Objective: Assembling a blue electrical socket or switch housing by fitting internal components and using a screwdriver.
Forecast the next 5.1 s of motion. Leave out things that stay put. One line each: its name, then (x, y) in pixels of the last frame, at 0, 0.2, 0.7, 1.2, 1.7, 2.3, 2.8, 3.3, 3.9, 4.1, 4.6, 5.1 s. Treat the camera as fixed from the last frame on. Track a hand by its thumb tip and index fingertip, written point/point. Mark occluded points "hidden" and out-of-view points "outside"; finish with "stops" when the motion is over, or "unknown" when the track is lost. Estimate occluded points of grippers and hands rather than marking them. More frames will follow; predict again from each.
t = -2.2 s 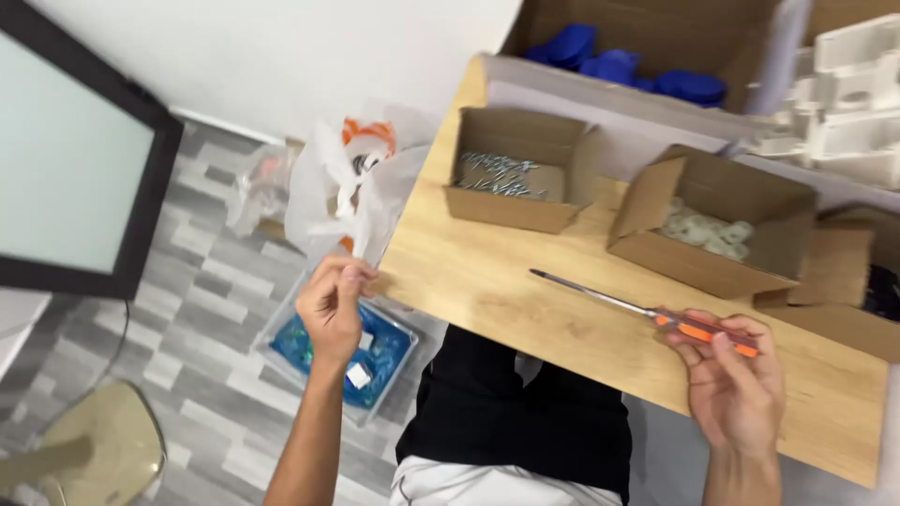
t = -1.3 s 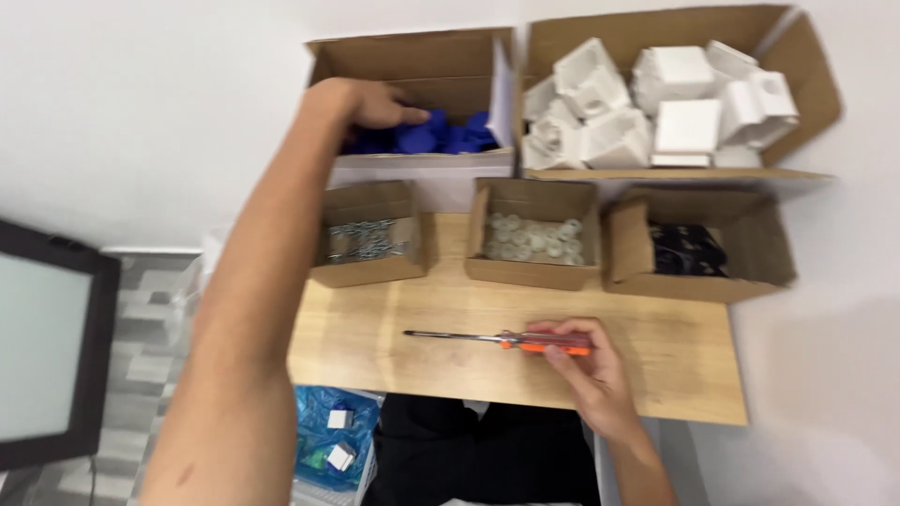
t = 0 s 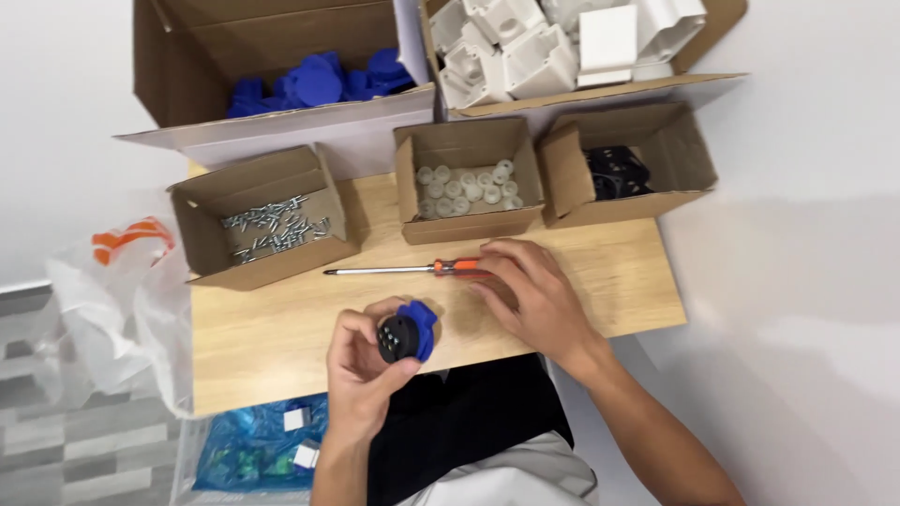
blue socket with black core: (406, 335) (430, 321) (448, 326) (449, 327) (447, 328) (435, 321) (436, 319) (440, 315) (431, 310) stops
black square gasket: hidden hidden hidden hidden (621, 139) (537, 273) (454, 332) (441, 316) (434, 309) stops
left hand: (413, 367)/(375, 338) (448, 341)/(409, 334) (471, 339)/(443, 300) (470, 336)/(445, 308) (469, 338)/(445, 310) (459, 335)/(430, 303) (438, 356)/(420, 316) (423, 318)/(422, 305) (433, 353)/(417, 286) (437, 333)/(423, 274) (444, 333)/(425, 278) (447, 333)/(427, 283)
right hand: (475, 284)/(478, 262) (524, 245)/(533, 227) (602, 173)/(603, 142) (625, 175)/(628, 170) (661, 148)/(636, 135) (566, 281)/(567, 263) (482, 347)/(484, 315) (446, 347)/(450, 312) (449, 331)/(445, 308) (451, 333)/(449, 313) (469, 317)/(452, 305) (468, 317)/(456, 307)

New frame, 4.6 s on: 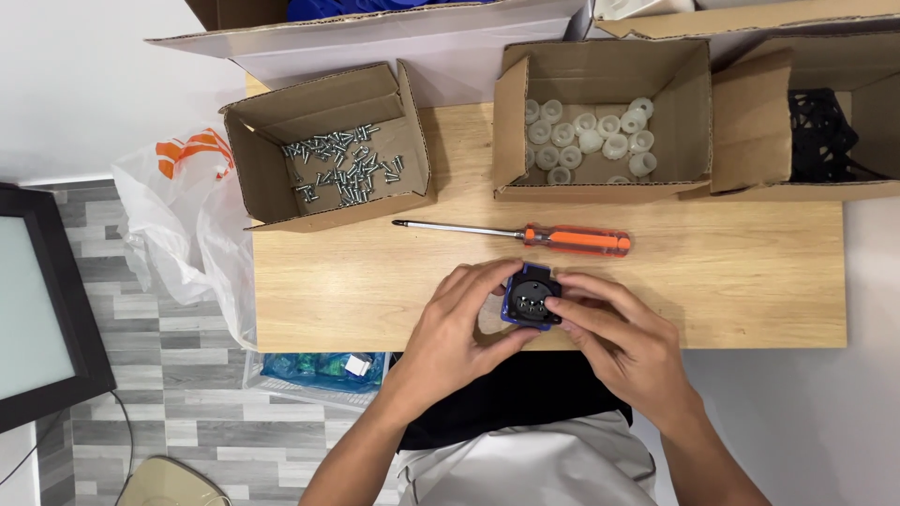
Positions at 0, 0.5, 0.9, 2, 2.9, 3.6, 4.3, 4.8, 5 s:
left hand: (537, 334)/(523, 264) (541, 334)/(524, 271) (541, 344)/(525, 277) (533, 324)/(532, 318) (520, 321)/(526, 330) (515, 326)/(518, 332) (520, 314)/(517, 283) (509, 320)/(513, 285) (510, 302)/(509, 293)
right hand: (568, 316)/(550, 301) (567, 317)/(554, 302) (566, 316)/(552, 301) (563, 315)/(556, 309) (569, 314)/(554, 321) (570, 324)/(547, 325) (553, 288)/(542, 278) (555, 287)/(552, 290) (554, 291)/(553, 293)

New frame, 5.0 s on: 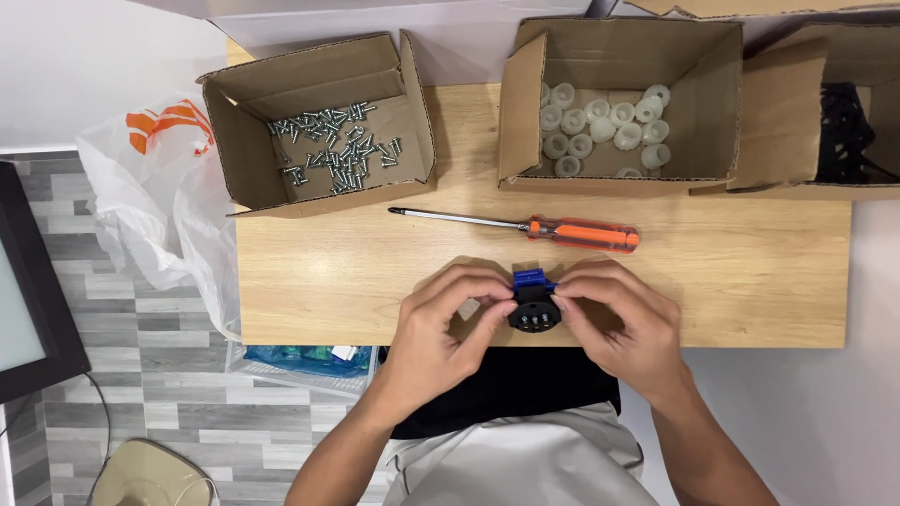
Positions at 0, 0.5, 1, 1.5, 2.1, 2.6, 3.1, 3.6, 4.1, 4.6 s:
blue socket with black core: (533, 301) (540, 308) (545, 340) (476, 324) (463, 302) (467, 291) (426, 309) (432, 317) (418, 275) (477, 338)
black square gasket: (533, 298) (540, 304) (545, 338) (475, 322) (462, 300) (466, 289) (430, 308) (441, 313) (420, 273) hidden
white socket housing: hidden hidden hidden hidden outside outside (532, 328) (499, 327) (498, 323) (510, 323)
left hand: (514, 302)/(514, 293) (522, 306)/(523, 281) (564, 395)/(564, 287) (508, 351)/(502, 267) (453, 326)/(456, 237) (469, 320)/(458, 244) (431, 340)/(408, 277) (444, 348)/(428, 289) (373, 301)/(393, 250) (502, 399)/(467, 297)
right hand: (558, 291)/(557, 293) (559, 293)/(564, 291) (564, 332)/(579, 322) (676, 240)/(703, 213) outside (891, 21)/outside (534, 372)/(551, 332) (496, 368)/(515, 337) (497, 364)/(514, 331) (497, 357)/(524, 290)

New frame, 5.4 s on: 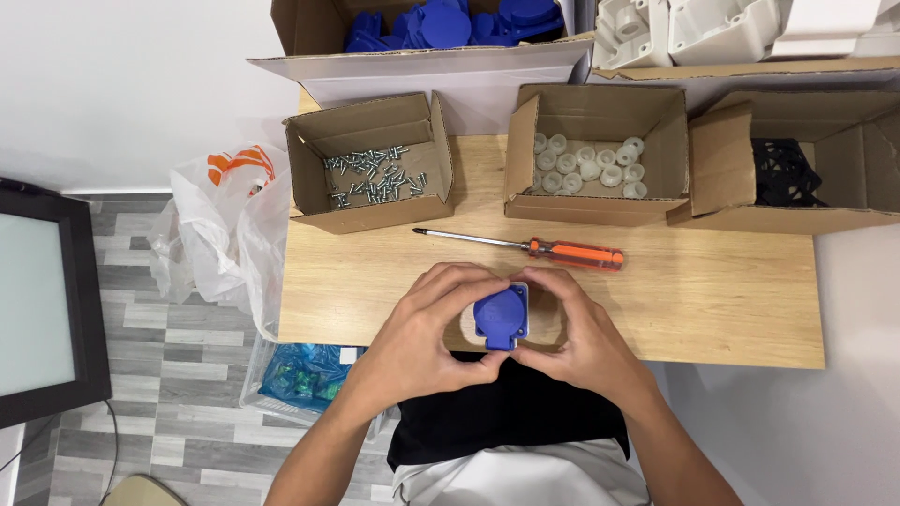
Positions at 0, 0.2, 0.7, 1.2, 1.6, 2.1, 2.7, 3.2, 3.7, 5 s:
blue socket with black core: (501, 315) (501, 314) (502, 313) (503, 313) (506, 313) (490, 289) (482, 288) (476, 282) (452, 264) (447, 280)
white socket housing: (503, 316) (504, 316) (504, 316) (503, 316) (500, 314) (484, 296) (476, 297) (471, 292) (482, 263) (473, 273)
translucent white cap: hidden hidden hidden hidden hidden hidden hidden (568, 148) (594, 243) (501, 277)
left hand: (502, 356)/(510, 286) (505, 351)/(512, 284) (507, 353)/(515, 286) (505, 347)/(518, 288) (511, 348)/(512, 303) (513, 327)/(487, 277) (501, 317)/(504, 270) (508, 317)/(493, 259) (484, 296)/(463, 236) (478, 312)/(461, 257)
right hand: (510, 349)/(528, 269) (509, 352)/(524, 269) (508, 351)/(519, 272) (507, 345)/(517, 274) (568, 327)/(559, 267) (564, 177)/(556, 173) (561, 167)/(564, 173) (569, 154)/(552, 147) (585, 267)/(589, 233) (496, 289)/(502, 281)

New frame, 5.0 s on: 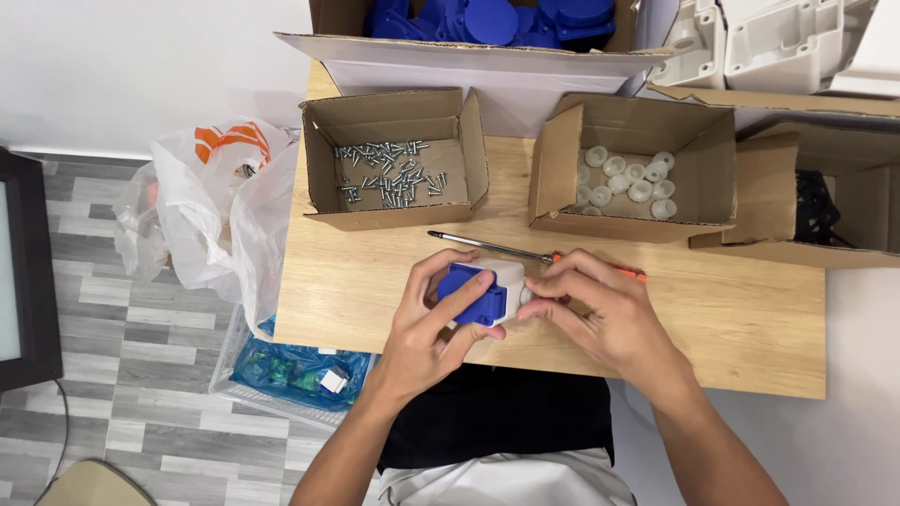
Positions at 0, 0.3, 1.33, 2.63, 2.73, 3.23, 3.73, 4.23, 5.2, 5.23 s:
orange-handled screwdriver: (537, 256) (537, 256) (537, 256) (587, 285) (625, 294) (544, 164) (509, 165) (511, 160) (672, 302) (673, 303)
blue socket with black core: (471, 295) (473, 311) (513, 352) (497, 332) (494, 331) (483, 317) (476, 305) (476, 307) (500, 316) (500, 316)
white socket housing: (499, 290) (505, 303) (517, 355) (482, 327) (480, 326) (468, 314) (462, 304) (464, 305) (498, 322) (498, 322)
translucent white cap: (526, 294) (534, 311) hidden hidden hidden hidden hidden hidden hidden hidden
small silver screw: hidden hidden hidden hidden hidden hidden hidden (390, 159) (468, 267) (469, 268)
left hand: (501, 330)/(489, 272) (503, 349)/(496, 295) (522, 390)/(523, 355) (504, 368)/(507, 345) (502, 369)/(505, 346) (492, 356)/(495, 327) (492, 335)/(487, 312) (492, 340)/(488, 313) (473, 286)/(483, 251) (474, 288)/(485, 256)
right hand: (520, 306)/(527, 298) (525, 335)/(535, 292) (563, 353)/(557, 331) (673, 308)/(680, 278) (715, 315)/(712, 283) (656, 191)/(643, 170) (588, 180)/(601, 157) (595, 177)/(617, 141) (820, 351)/(814, 313) (818, 352)/(813, 316)

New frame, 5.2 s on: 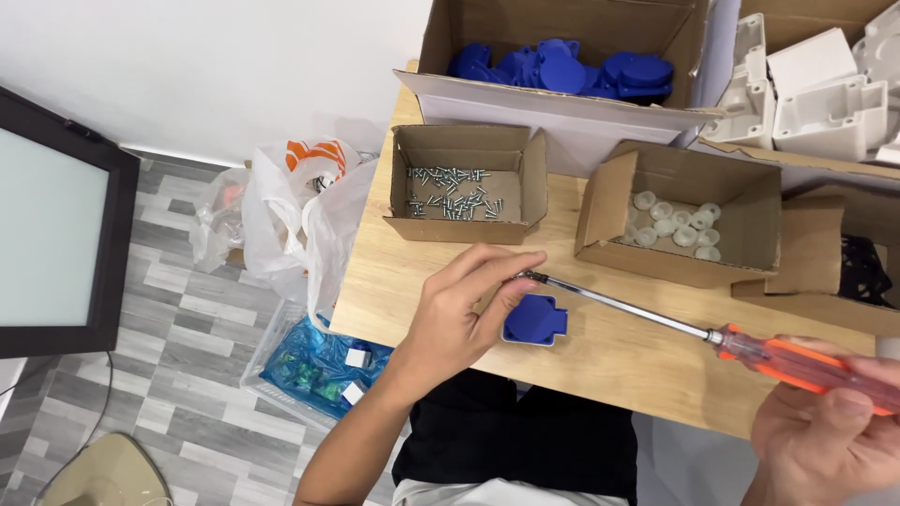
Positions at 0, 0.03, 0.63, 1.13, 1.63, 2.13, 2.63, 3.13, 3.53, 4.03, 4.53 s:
orange-handled screwdriver: (709, 335) (710, 336) (577, 399) (569, 405) (581, 409) (588, 424) (647, 428) (800, 421) (720, 323) (680, 304) (662, 308)
blue socket with black core: (534, 319) (534, 319) (534, 319) (534, 319) (534, 319) (534, 319) (534, 319) (544, 322) (563, 301) stops
white socket housing: (532, 325) (532, 325) (532, 325) (532, 325) (532, 325) (532, 325) (532, 325) (542, 331) (562, 313) stops
small silver screw: (519, 274) (520, 275) (499, 300) (473, 296) (483, 302) (490, 318) (477, 312) (589, 376) (586, 313) (600, 319) (608, 342)
left hand: (527, 283)/(540, 254) (528, 285)/(541, 258) (497, 303)/(532, 302) (461, 295)/(493, 295) (471, 299)/(500, 301) (484, 316)/(512, 315) (482, 342)/(509, 281) (566, 358)/(566, 292) (584, 325)/(582, 267) stops
right hand: (858, 394)/(855, 361) (855, 395)/(853, 365) (599, 445)/(603, 397) (581, 438)/(586, 403) (588, 436)/(598, 413) (597, 450)/(607, 425) (697, 487)/(727, 470) outside (825, 336)/(834, 304) (735, 314)/(821, 235) (647, 296)/(716, 237)

